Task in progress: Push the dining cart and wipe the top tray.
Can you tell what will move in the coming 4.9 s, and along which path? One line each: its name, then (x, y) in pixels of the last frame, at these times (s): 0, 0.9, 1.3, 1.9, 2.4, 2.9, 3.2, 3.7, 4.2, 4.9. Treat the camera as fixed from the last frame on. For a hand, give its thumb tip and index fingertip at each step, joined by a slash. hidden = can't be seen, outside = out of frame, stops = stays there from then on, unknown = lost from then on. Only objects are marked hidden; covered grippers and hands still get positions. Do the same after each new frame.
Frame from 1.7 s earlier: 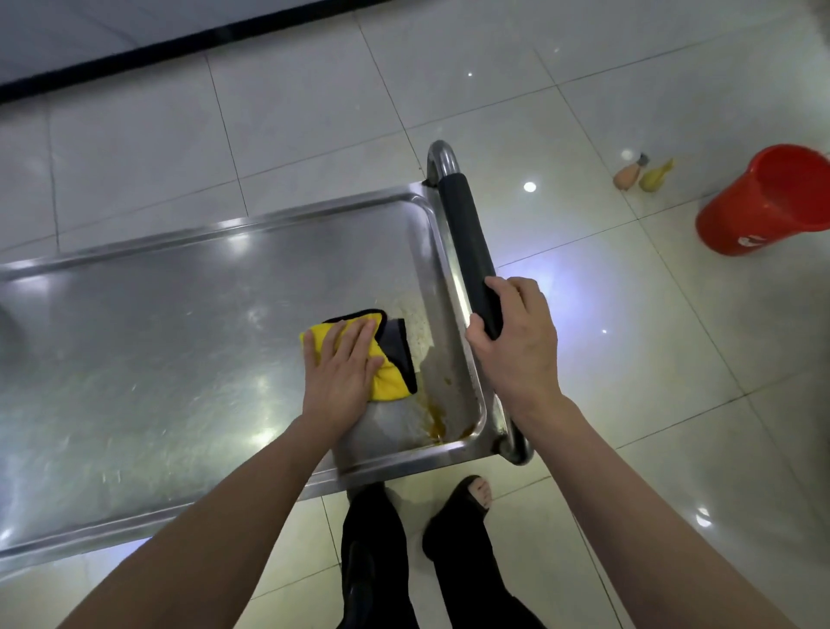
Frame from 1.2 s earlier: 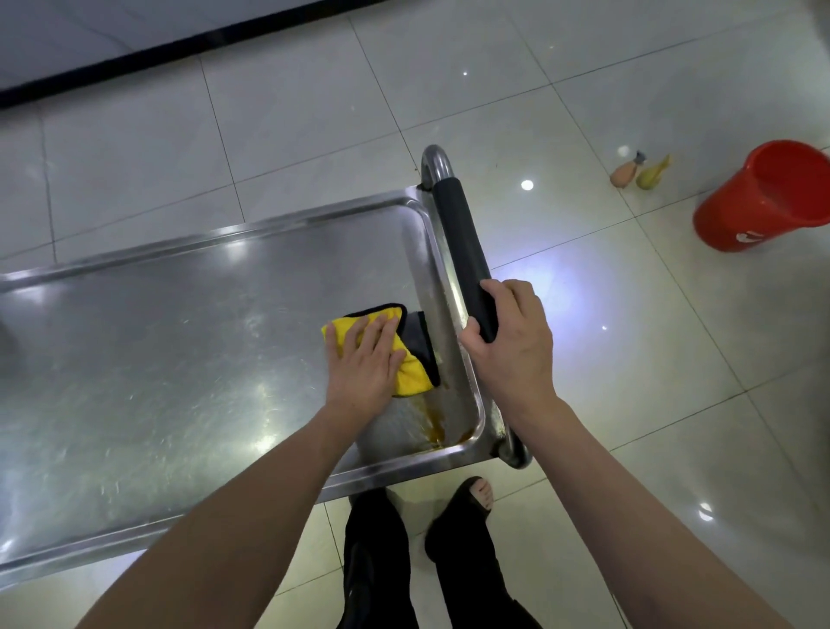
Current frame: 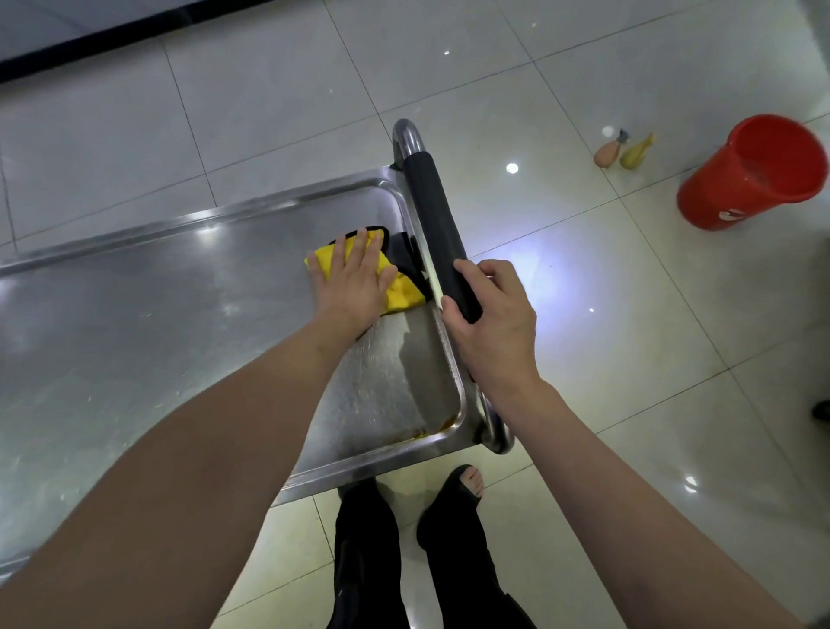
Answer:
yellow and black cleaning cloth: (371, 271) (396, 335) (379, 263) (401, 337) (422, 407) (414, 454) (373, 471) (387, 466) (422, 432) (410, 460)
three-tier stainless steel dining cart: (195, 367) (187, 374) (194, 374) (192, 379) (181, 385) (164, 396) (159, 404) (164, 405) (175, 397) (166, 405)
left hand: (389, 264)/(373, 236) (415, 329)/(408, 300) (400, 251)/(387, 229) (429, 329)/(417, 301) (451, 407)/(440, 368) (447, 473)/(440, 429) (404, 491)/(399, 446) (418, 483)/(413, 442) (446, 430)/(446, 395) (439, 464)/(435, 428)
right hand: (450, 298)/(461, 265) (450, 305)/(460, 270) (448, 306)/(460, 273) (448, 307)/(458, 273) (449, 304)/(457, 271) (448, 310)/(455, 277) stops

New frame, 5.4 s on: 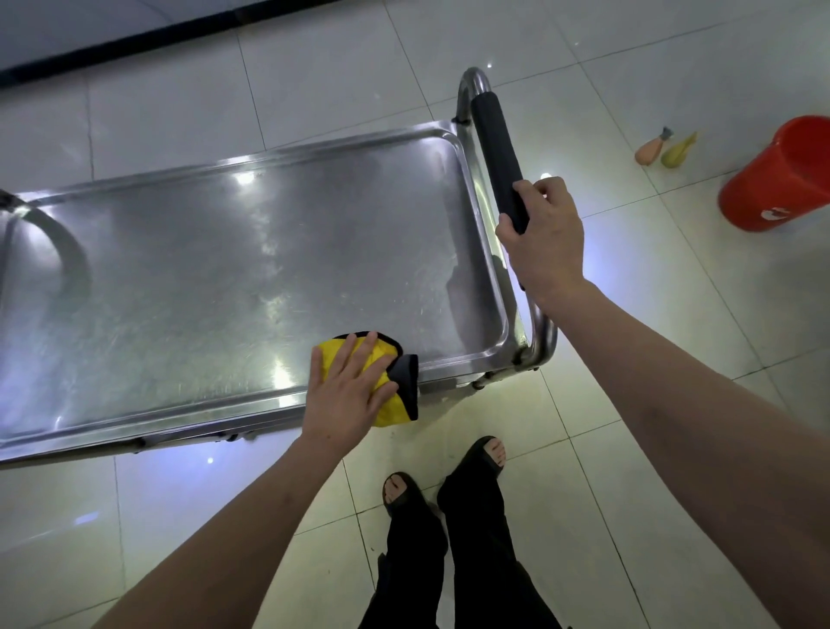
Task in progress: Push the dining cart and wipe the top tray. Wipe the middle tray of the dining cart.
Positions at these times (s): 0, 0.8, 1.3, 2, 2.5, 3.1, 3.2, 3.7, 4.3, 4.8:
yellow and black cleaning cloth: (367, 379) (455, 367) (352, 387) (270, 410) (290, 415) (335, 430) (343, 439) (337, 554) (238, 625) outside
left hand: (390, 378)/(386, 356) (483, 379)/(473, 350) (378, 393)/(370, 369) (288, 411)/(279, 391) (305, 413)/(298, 397) (333, 424)/(327, 407) (337, 432)/(331, 415) (310, 543)/(297, 523) (204, 616)/(197, 589) (10, 613)/(24, 587)
right hand: (510, 215)/(518, 189) (511, 219)/(520, 192) (510, 219)/(519, 194) (505, 219)/(521, 194) (495, 267)/(497, 245) (448, 373)/(441, 355) (442, 390)/(434, 373) (400, 545)/(388, 516) outside/(271, 583) (58, 623)/(68, 591)

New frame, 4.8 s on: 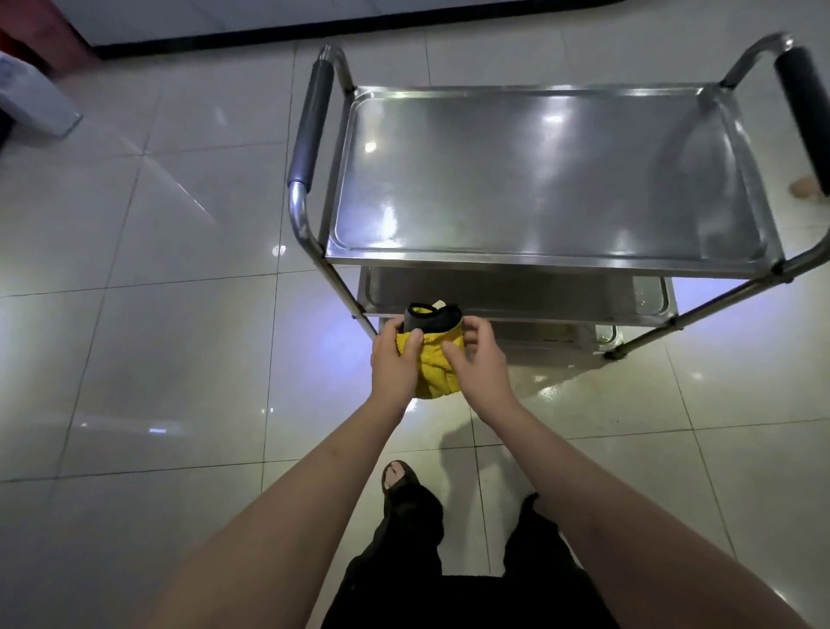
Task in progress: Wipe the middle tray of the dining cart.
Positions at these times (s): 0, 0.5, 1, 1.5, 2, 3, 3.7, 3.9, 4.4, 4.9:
yellow and black cleaning cloth: (432, 350) (420, 344) (425, 323) (414, 293) (417, 285) (416, 283) (408, 279) (408, 266) (400, 266) (401, 284)
left hand: (414, 329)/(412, 320) (407, 334)/(396, 330) (413, 332)/(405, 319) (403, 306)/(394, 305) (397, 287)/(395, 279) (367, 302)/(369, 291) (357, 292)/(360, 293) (350, 301)/(358, 301) (352, 308)/(358, 307) (349, 309)/(358, 306)
right hand: (448, 343)/(459, 322) (443, 333)/(446, 323) (446, 318)/(443, 315) (428, 273)/(425, 272) (419, 262)/(414, 256) (400, 289)/(404, 263) (394, 284)/(394, 259) (392, 271)/(393, 246) (383, 275)/(383, 251) (381, 283)/(386, 262)

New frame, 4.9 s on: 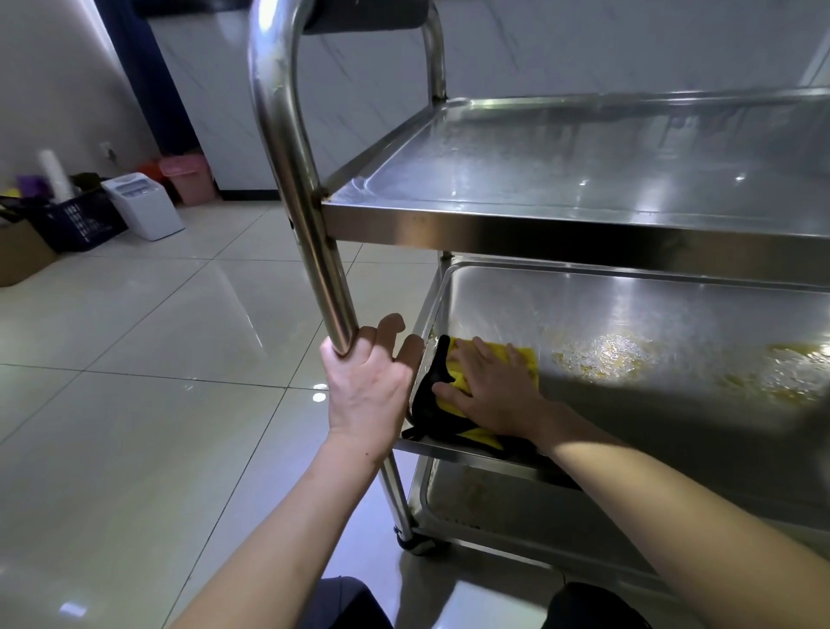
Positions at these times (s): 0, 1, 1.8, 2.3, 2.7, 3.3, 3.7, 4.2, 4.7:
yellow and black cleaning cloth: (475, 393) (469, 333) (465, 381) (468, 365) (464, 337) (457, 392) (480, 403) (471, 424) (506, 439)
left hand: (361, 412)/(381, 404) (364, 382)/(379, 388) (366, 394)/(381, 405) (361, 392)/(380, 399) (356, 400)/(371, 409) (363, 397)/(371, 412) (361, 406)/(369, 412) (372, 382)/(381, 404) (359, 410)/(376, 417)
right hand: (437, 381)/(451, 351) (434, 322)/(445, 294) (423, 377)/(423, 342) (427, 353)/(433, 322) (426, 328)/(437, 300) (407, 396)/(415, 348) (443, 406)/(428, 372) (433, 430)/(413, 411) (463, 441)/(448, 409)

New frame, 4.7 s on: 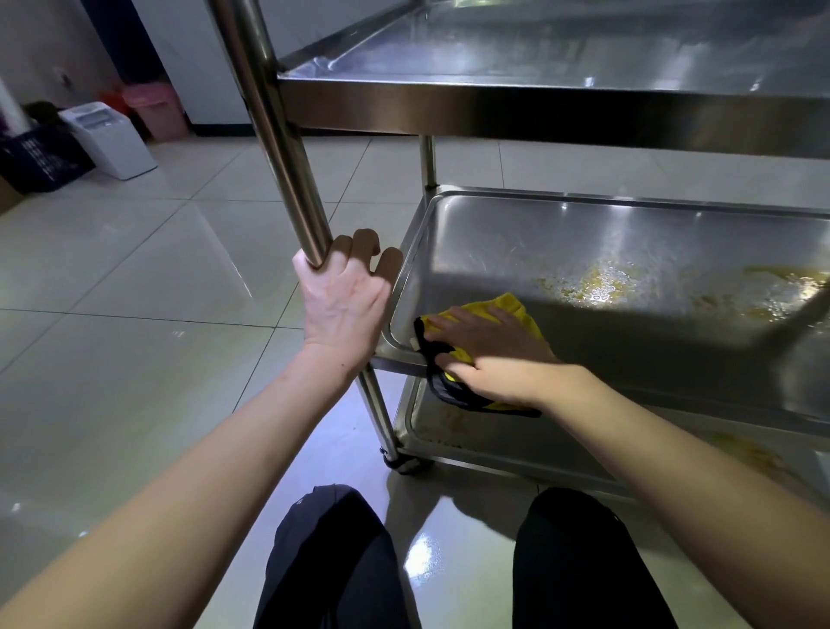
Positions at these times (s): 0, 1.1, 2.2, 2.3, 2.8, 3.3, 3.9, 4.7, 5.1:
yellow and black cleaning cloth: (482, 353) (534, 362) (487, 294) (489, 306) (496, 316) (509, 293) (524, 324) (536, 319) (555, 275)
left hand: (337, 323)/(353, 328) (349, 299)/(368, 309) (347, 304)/(357, 316) (346, 305)/(357, 317) (344, 303)/(356, 319) (345, 307)/(358, 319) (398, 362)/(409, 348) (468, 290)/(451, 286) (458, 293)/(447, 294)
right hand: (441, 354)/(428, 328) (483, 364)/(476, 325) (446, 287)/(455, 259) (447, 301)/(455, 270) (460, 312)/(459, 276) (473, 285)/(479, 255) (485, 321)/(486, 283) (500, 320)/(495, 283) (523, 268)/(524, 238)

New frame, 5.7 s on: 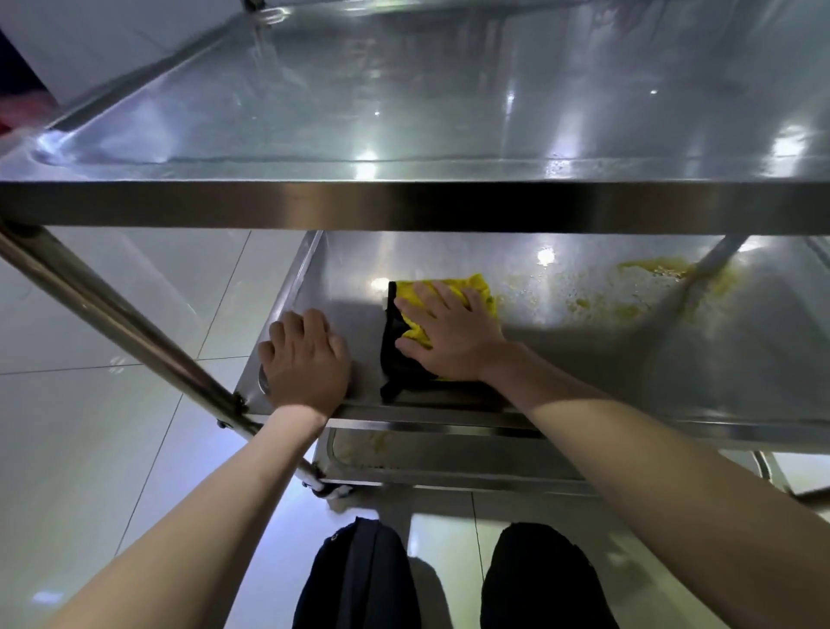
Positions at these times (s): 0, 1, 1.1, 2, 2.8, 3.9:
yellow and black cleaning cloth: (440, 333) (468, 299) (469, 299) (467, 304) (486, 360) (505, 308)
left hand: (326, 340)/(318, 339) (336, 345)/(326, 339) (341, 344)/(330, 338) (394, 345)/(379, 339) (409, 328)/(398, 328) (415, 333)/(407, 338)
right hand: (400, 339)/(401, 297) (431, 295)/(438, 262) (432, 294)/(438, 261) (429, 304)/(434, 267) (443, 368)/(440, 322) (470, 310)/(467, 274)

